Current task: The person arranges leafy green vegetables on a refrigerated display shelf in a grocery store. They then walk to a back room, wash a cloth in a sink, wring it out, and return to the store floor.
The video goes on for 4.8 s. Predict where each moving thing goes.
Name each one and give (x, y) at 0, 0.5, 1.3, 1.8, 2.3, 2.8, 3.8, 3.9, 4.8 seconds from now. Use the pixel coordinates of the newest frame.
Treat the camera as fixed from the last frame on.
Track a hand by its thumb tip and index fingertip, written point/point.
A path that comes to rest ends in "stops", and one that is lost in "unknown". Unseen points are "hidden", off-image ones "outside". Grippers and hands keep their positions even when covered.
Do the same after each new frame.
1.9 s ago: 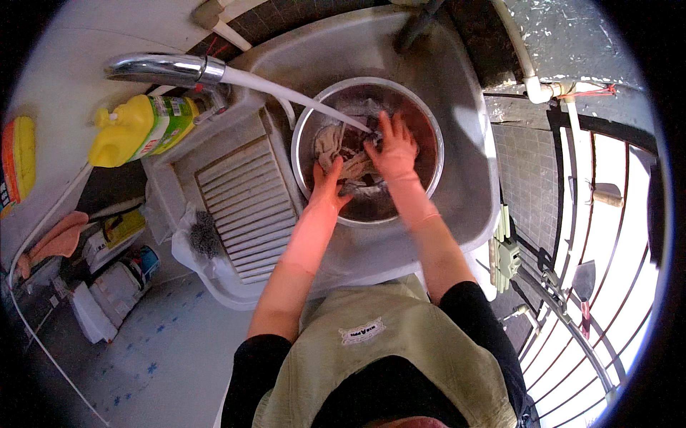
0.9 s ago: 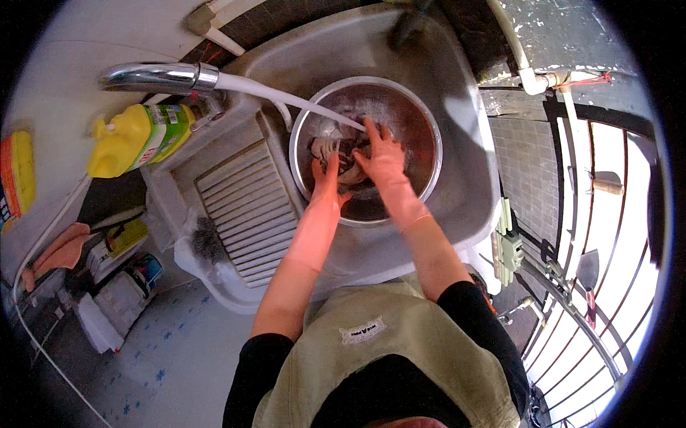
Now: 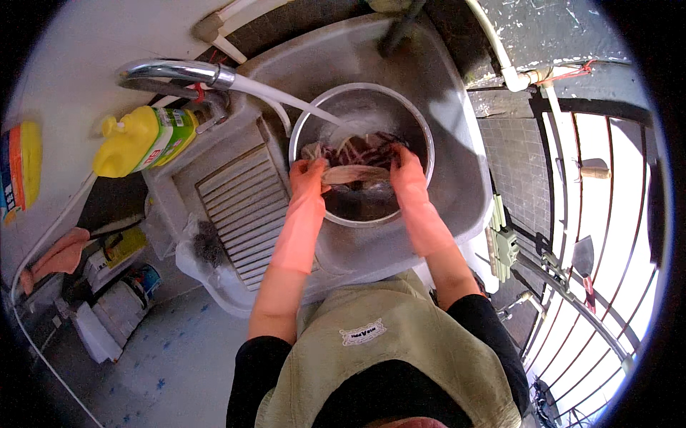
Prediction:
brown and maroon striped cloth: (354, 163) (341, 164) (353, 163) (364, 149) (351, 145) (348, 146) (349, 159) (340, 162) (264, 199)
left hand: (324, 160)/(315, 160) (346, 172)/(345, 178) (338, 175)/(343, 173) (361, 160)/(353, 141) (361, 189)/(363, 160) (351, 155)/(342, 165) (348, 150)/(331, 152) (330, 149)/(334, 151) (274, 208)/(269, 208)
right hand: (392, 158)/(395, 145) (358, 159)/(366, 155) (368, 209)/(376, 175) (388, 163)/(398, 140) (373, 156)/(374, 133) (359, 155)/(377, 138) (351, 179)/(361, 156) (342, 193)/(344, 178) (269, 204)/(276, 203)

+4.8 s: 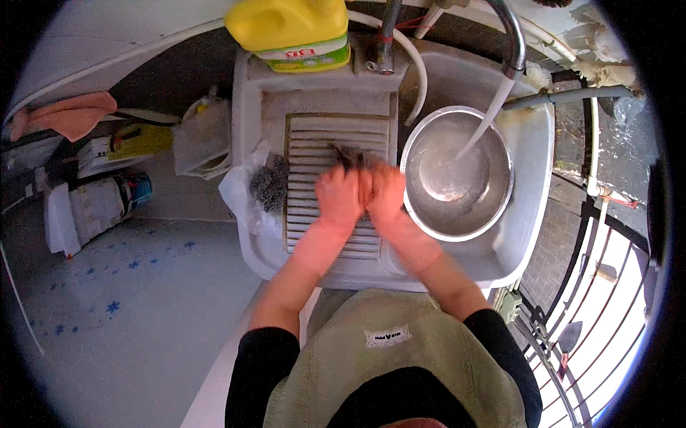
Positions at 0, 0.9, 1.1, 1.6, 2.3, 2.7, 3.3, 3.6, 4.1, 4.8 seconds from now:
brown and maroon striped cloth: (355, 166) (355, 151) (359, 152) (363, 151) (363, 152) (348, 159) (348, 159) (348, 159) (344, 152) (348, 164)
stainless steel bowl: (457, 173) (457, 173) (451, 173) (492, 189) (542, 178) (544, 209) (537, 232) (533, 222) (469, 175) (470, 181)
left hand: (365, 180)/(356, 177) (347, 129)/(336, 135) (347, 129)/(336, 135) (349, 128)/(339, 133) (350, 130)/(340, 133) (434, 198)/(438, 184) (435, 187)/(443, 166) (433, 188)/(435, 171) (392, 182)/(388, 160) (349, 168)/(340, 170)
right hand: (362, 174)/(367, 176) (471, 203)/(494, 197) (468, 218)/(467, 224) (531, 214)/(535, 215) (563, 235)/(590, 219) (558, 270)/(578, 261) (546, 295)/(555, 297) (546, 278)/(548, 279) (490, 222)/(489, 222) (355, 168)/(354, 166)

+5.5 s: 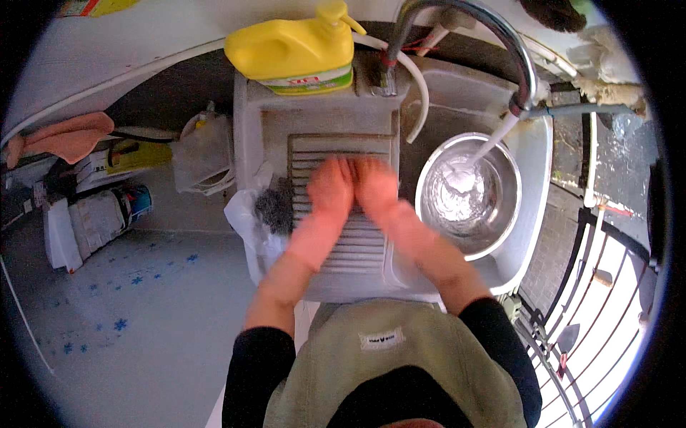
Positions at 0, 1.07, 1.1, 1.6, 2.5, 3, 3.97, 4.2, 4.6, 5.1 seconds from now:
brown and maroon striped cloth: (353, 171) (351, 174) (354, 192) (356, 210) (453, 185) (441, 185) (472, 209) (460, 202) stops
left hand: (344, 166)/(339, 174) (349, 173)/(343, 170) (353, 189)/(347, 184) (353, 202)/(346, 201) (438, 174)/(435, 154) (435, 185)/(431, 194) (446, 187)/(443, 186) (442, 184)/(438, 178) (476, 210)/(469, 190) (454, 205)/(456, 185)
right hand: (355, 175)/(356, 173) (353, 178)/(355, 174) (356, 194)/(357, 189) (353, 206)/(354, 199) (487, 208)/(496, 199) (471, 196)/(468, 193) (528, 234)/(521, 223) (491, 230)/(492, 223) (462, 240)/(465, 220) (474, 210)/(485, 194)

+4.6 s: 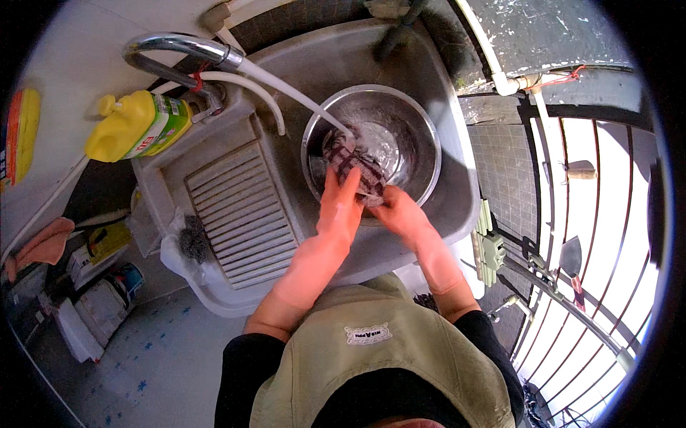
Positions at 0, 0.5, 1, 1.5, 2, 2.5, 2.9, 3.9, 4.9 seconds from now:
brown and maroon striped cloth: (355, 167) (375, 161) (362, 162) (369, 153) (400, 186) (370, 178) (390, 197) (362, 160) (390, 178)
left hand: (358, 168)/(350, 150) (365, 170)/(358, 149) (362, 177)/(352, 147) (351, 167)/(335, 157) (375, 153)/(388, 163) (344, 169)/(345, 161) (331, 176)/(337, 153) (356, 151)/(349, 141) (354, 166)/(357, 172)
right hand: (366, 205)/(368, 182) (394, 165)/(400, 143) (364, 153)/(368, 128) (382, 150)/(392, 139) (424, 191)/(399, 167) (408, 175)/(403, 174) (449, 188)/(442, 174) (372, 149)/(373, 131) (394, 172)/(383, 167)

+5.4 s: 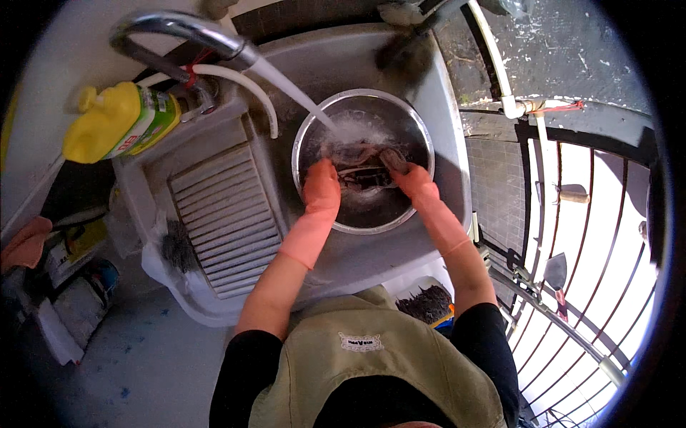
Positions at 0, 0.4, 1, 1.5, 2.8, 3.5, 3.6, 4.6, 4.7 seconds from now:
brown and maroon striped cloth: (362, 166) (357, 168) (344, 168) (355, 163) (348, 175) (352, 167) (352, 175) stops
left hand: (331, 170)/(327, 160) (342, 179)/(350, 156) (339, 202)/(330, 180) (339, 229)/(330, 209) (329, 228)/(331, 207) (329, 226)/(330, 206) (330, 228)/(331, 207) (351, 189)/(354, 158) (345, 176)/(349, 155)
right hand: (395, 177)/(408, 163) (362, 173)/(368, 142) (358, 165)/(370, 144) (341, 198)/(331, 174) (372, 177)/(363, 164) (347, 192)/(343, 182) (377, 170)/(371, 161) (360, 170)/(365, 144) (357, 169)/(364, 144)

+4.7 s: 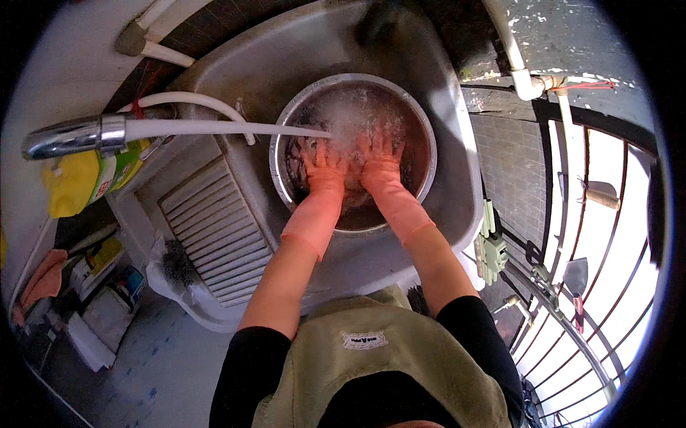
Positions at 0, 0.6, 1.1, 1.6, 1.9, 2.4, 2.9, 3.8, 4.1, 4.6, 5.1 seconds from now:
brown and maroon striped cloth: (352, 166) (333, 155) (359, 221) (321, 234) (319, 217) (310, 219) (331, 243) (346, 223) (338, 255) (348, 251) (357, 257)
left hand: (343, 167)/(345, 144) (343, 168)/(350, 180) (343, 179)/(363, 173) (312, 197)/(328, 193) (311, 204)/(321, 198) (276, 216)/(308, 206) (312, 250)/(340, 219) (329, 230)/(358, 218) (315, 235)/(363, 235) (310, 222)/(364, 227) (376, 285)/(354, 216)
right hand: (355, 159)/(360, 131) (368, 169)/(370, 155) (395, 261)/(383, 245) (192, 191)/(166, 180) (187, 139)/(171, 122) (356, 172)/(334, 167) (354, 191)/(336, 186) (407, 167)/(356, 150) (421, 209)/(363, 149) (412, 191)/(385, 175) (362, 180)/(350, 203)

